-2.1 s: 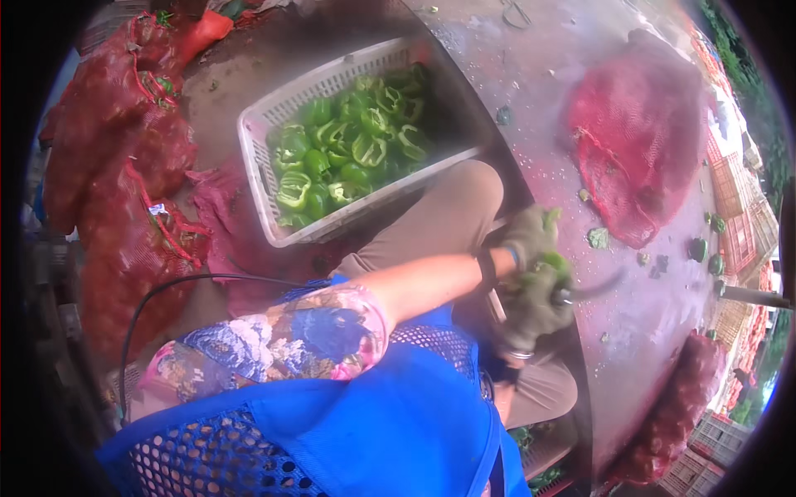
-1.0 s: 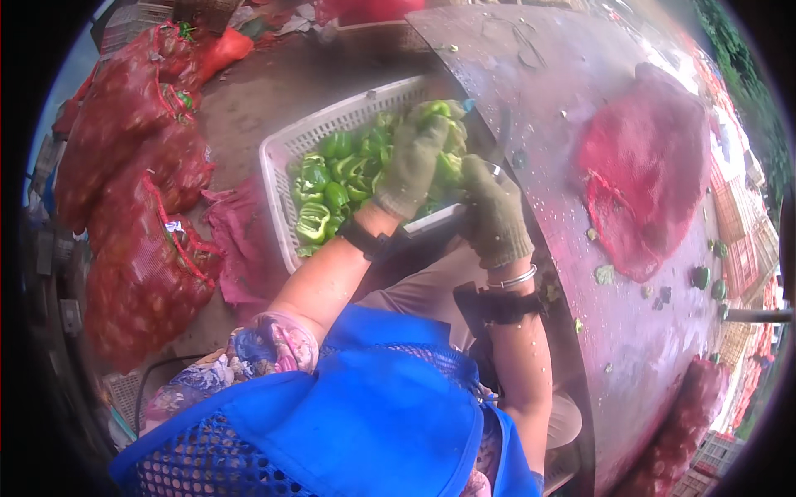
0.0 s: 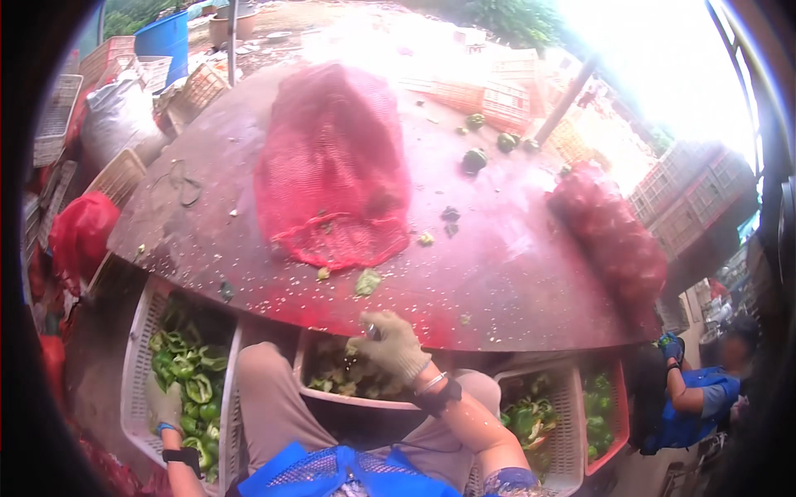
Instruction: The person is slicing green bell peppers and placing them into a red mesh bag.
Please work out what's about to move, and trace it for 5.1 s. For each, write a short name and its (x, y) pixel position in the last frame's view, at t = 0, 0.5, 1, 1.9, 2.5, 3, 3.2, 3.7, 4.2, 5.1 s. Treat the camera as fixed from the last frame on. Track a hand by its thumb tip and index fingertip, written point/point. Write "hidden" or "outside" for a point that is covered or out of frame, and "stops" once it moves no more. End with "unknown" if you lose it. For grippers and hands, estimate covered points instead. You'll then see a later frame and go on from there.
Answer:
curved knife: (372, 331) (417, 209) (437, 214) (406, 268) (382, 308) (385, 339) (399, 302) (399, 277) (400, 255) (415, 228)
red mesh bag: (333, 168) (331, 168) (315, 164) (337, 183) stops
green bell pepper: hidden hidden hidden (348, 312) (355, 300) (354, 303) (358, 300) (351, 293) (364, 284) (377, 273)
left hand: (171, 386)/(154, 370) (350, 240)/(346, 234) (365, 216)/(363, 212) (360, 330)/(328, 291) (356, 310)/(331, 279) (358, 310)/(337, 288) (359, 307)/(338, 281) (354, 297)/(341, 287) (356, 300)/(347, 293) (386, 274)/(387, 251)
right hand: (355, 341)/(365, 316) (392, 229)/(396, 228) (409, 231)/(407, 232) (371, 302)/(367, 305) (375, 331)/(383, 324) (388, 366)/(400, 361) (381, 320)/(399, 314) (356, 269)/(385, 272) (373, 265)/(393, 275) (393, 252)/(394, 253)

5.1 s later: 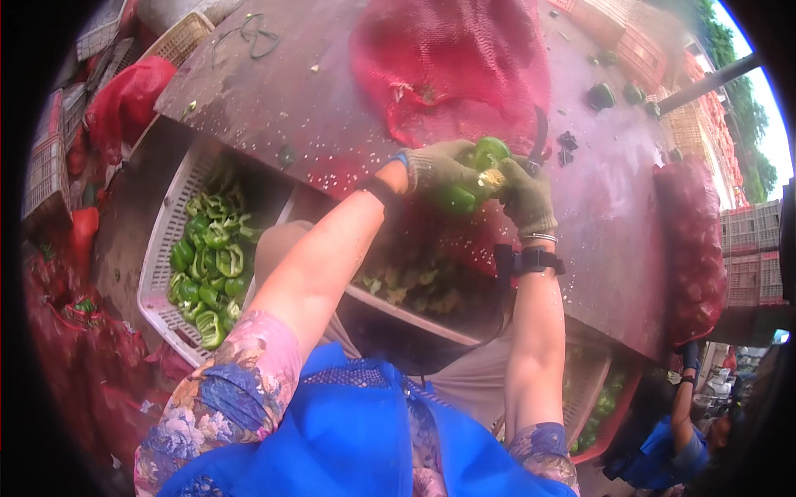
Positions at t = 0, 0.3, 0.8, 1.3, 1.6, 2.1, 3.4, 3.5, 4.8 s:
curved knife: (537, 142) (535, 165) (554, 169) (575, 175) (620, 200) hidden (494, 215) (494, 222) (559, 102)
red mesh bag: (454, 68) (454, 68) (454, 68) (454, 68) (454, 68) (454, 68) (454, 68) (454, 68) (450, 49)
green bell pepper: (475, 176) (491, 177) (493, 198) (497, 200) (530, 206) (518, 211) (228, 222) (221, 246) hidden
left hand: (488, 182)/(494, 155) (483, 163)/(481, 144) (496, 164)/(497, 159) (496, 155)/(498, 154) (474, 130)/(473, 128) (526, 205)/(532, 189) (230, 205)/(225, 183) (217, 238)/(211, 215) (462, 137)/(474, 130)
right hand: (503, 159)/(502, 160) (509, 160)/(515, 165) (520, 181)/(515, 176) (545, 183)/(538, 174) (592, 190)/(579, 179) (563, 177)/(557, 174) (489, 231)/(493, 213) (481, 240)/(485, 221) (547, 110)/(546, 109)

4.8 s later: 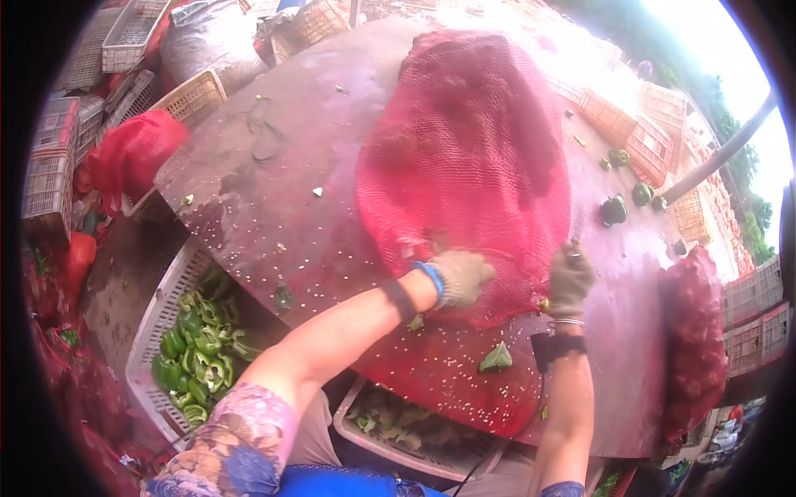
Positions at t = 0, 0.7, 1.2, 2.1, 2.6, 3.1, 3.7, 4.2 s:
curved knife: (575, 239) (604, 169) (654, 160) (607, 201) (616, 271) (605, 254) (595, 238) (534, 367)
red mesh bag: (466, 174) (473, 146) (499, 137) (481, 157) (492, 160) (497, 190) (491, 214) (478, 230)
green bell pepper: hidden hidden hidden (476, 293) (476, 293) (476, 293) (476, 293) (427, 300)
left hand: (472, 285)/(485, 274) (509, 178)/(507, 166) (405, 130)/(396, 128) (437, 184)/(430, 178) (492, 160)/(483, 155) (505, 186)/(498, 179) (475, 267)/(471, 252) (441, 343)/(427, 298)
right hand: (562, 248)/(561, 247) (564, 170)/(565, 166) (610, 172)/(607, 163) (569, 227)/(573, 228) (563, 299)/(576, 297) (598, 305)/(602, 311) (571, 255)/(577, 262) (508, 387)/(510, 383)

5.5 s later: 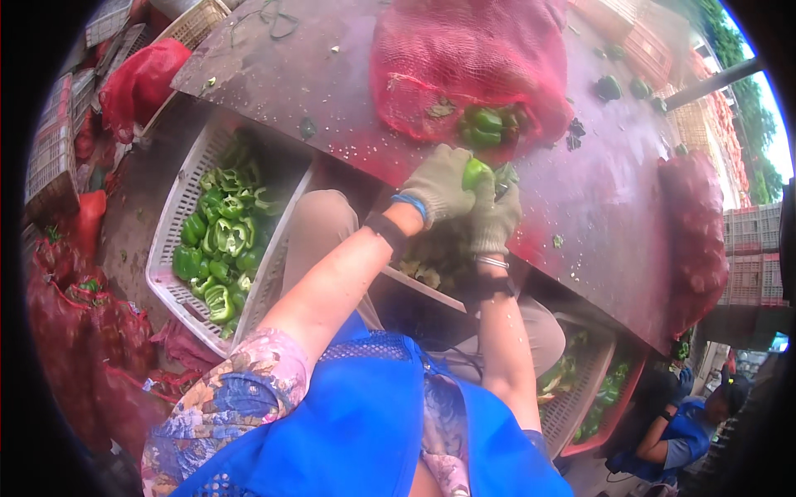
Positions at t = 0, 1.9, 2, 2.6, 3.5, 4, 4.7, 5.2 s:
curved knife: (504, 180) (487, 171) (479, 165) (384, 131) (467, 184) (528, 190) (529, 204) (525, 197)
green bell pepper: (478, 176) (425, 189) (420, 188) (378, 178) (445, 201) (435, 174) hidden hidden
green bell pepper: (483, 127) (483, 127) (483, 127) (483, 127) (483, 127) (483, 127) (483, 127) (474, 141)
left hand: (466, 190)/(460, 155) (412, 176)/(429, 169) (413, 176)/(428, 171) (411, 161)/(428, 163) (442, 207)/(446, 191) (415, 153)/(438, 149) (461, 143)/(449, 102) (469, 154)/(475, 108)
right hand: (479, 176)/(491, 184) (450, 180)/(439, 181) (441, 189)/(435, 187) (336, 179)/(348, 152) (438, 207)/(443, 198) (496, 205)/(483, 206) (498, 220)/(502, 216) (495, 213)/(500, 210)

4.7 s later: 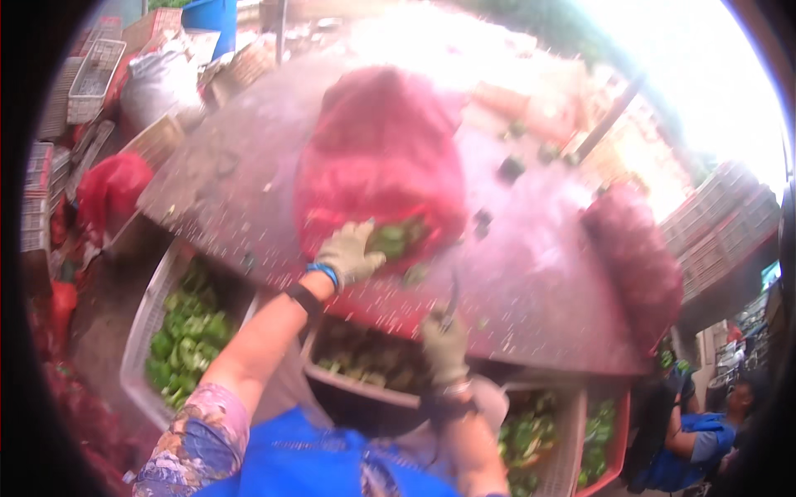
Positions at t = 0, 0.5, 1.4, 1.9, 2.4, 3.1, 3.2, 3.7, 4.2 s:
curved knife: (451, 298) (447, 294) (445, 314) (392, 229) (421, 279) (425, 273) (429, 263) (450, 275) (400, 283)
green bell pepper: (391, 240) (392, 255) (350, 232) (348, 241) (376, 277) (395, 272) (394, 264) (403, 289) (373, 303)
left hand: (379, 260)/(367, 226) (392, 267)/(390, 226) (367, 239)/(340, 215) (365, 255)/(335, 228) (383, 297)/(380, 253) (392, 281)/(389, 260) (392, 282)/(391, 265) (380, 301)/(379, 279) (376, 310)/(375, 283)
right hand: (426, 319)/(430, 314) (423, 314)/(428, 310) (422, 317)/(426, 312) (385, 254)/(389, 237) (406, 280)/(412, 282) (406, 262)/(414, 270) (408, 253)/(418, 263) (417, 286)/(422, 288) (372, 281)/(380, 274)

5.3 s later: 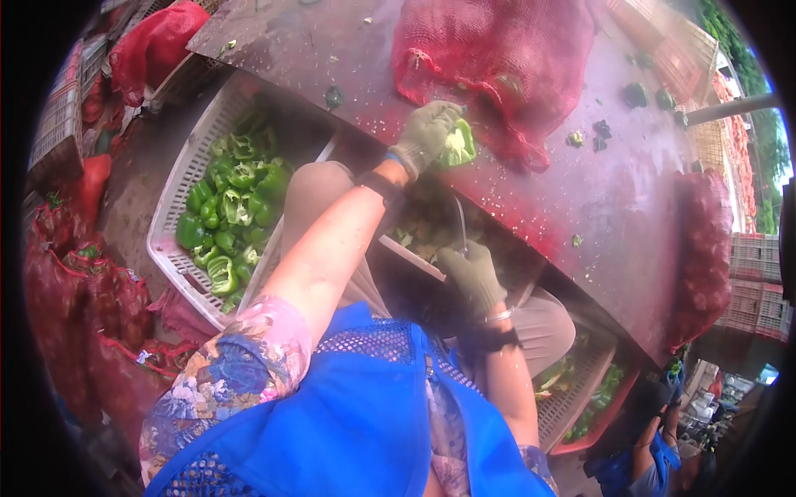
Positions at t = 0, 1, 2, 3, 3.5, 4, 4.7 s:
curved knife: (460, 226) (527, 218) (615, 139) (486, 178) (531, 176) (544, 208) (545, 215)
red mesh bag: (495, 72) (495, 72) (510, 51) (498, 61) stops
green bell pepper: (456, 144) (365, 154) hidden hidden hidden hidden hidden
green bell pepper: hidden hidden (525, 105) (465, 159) (487, 167) (489, 184) (495, 232)
left hand: (461, 118)/(466, 118) (364, 130)/(381, 128) (511, 105)/(501, 73) (465, 144)/(470, 136) (477, 165)/(488, 137) (491, 205)/(490, 167) (504, 256)/(507, 217)
right hand: (445, 240)/(446, 247) (497, 202)/(502, 197) (589, 141)/(588, 144) (465, 204)/(475, 186) (489, 197)/(487, 173) (490, 209)/(520, 185) (486, 261)/(500, 210)

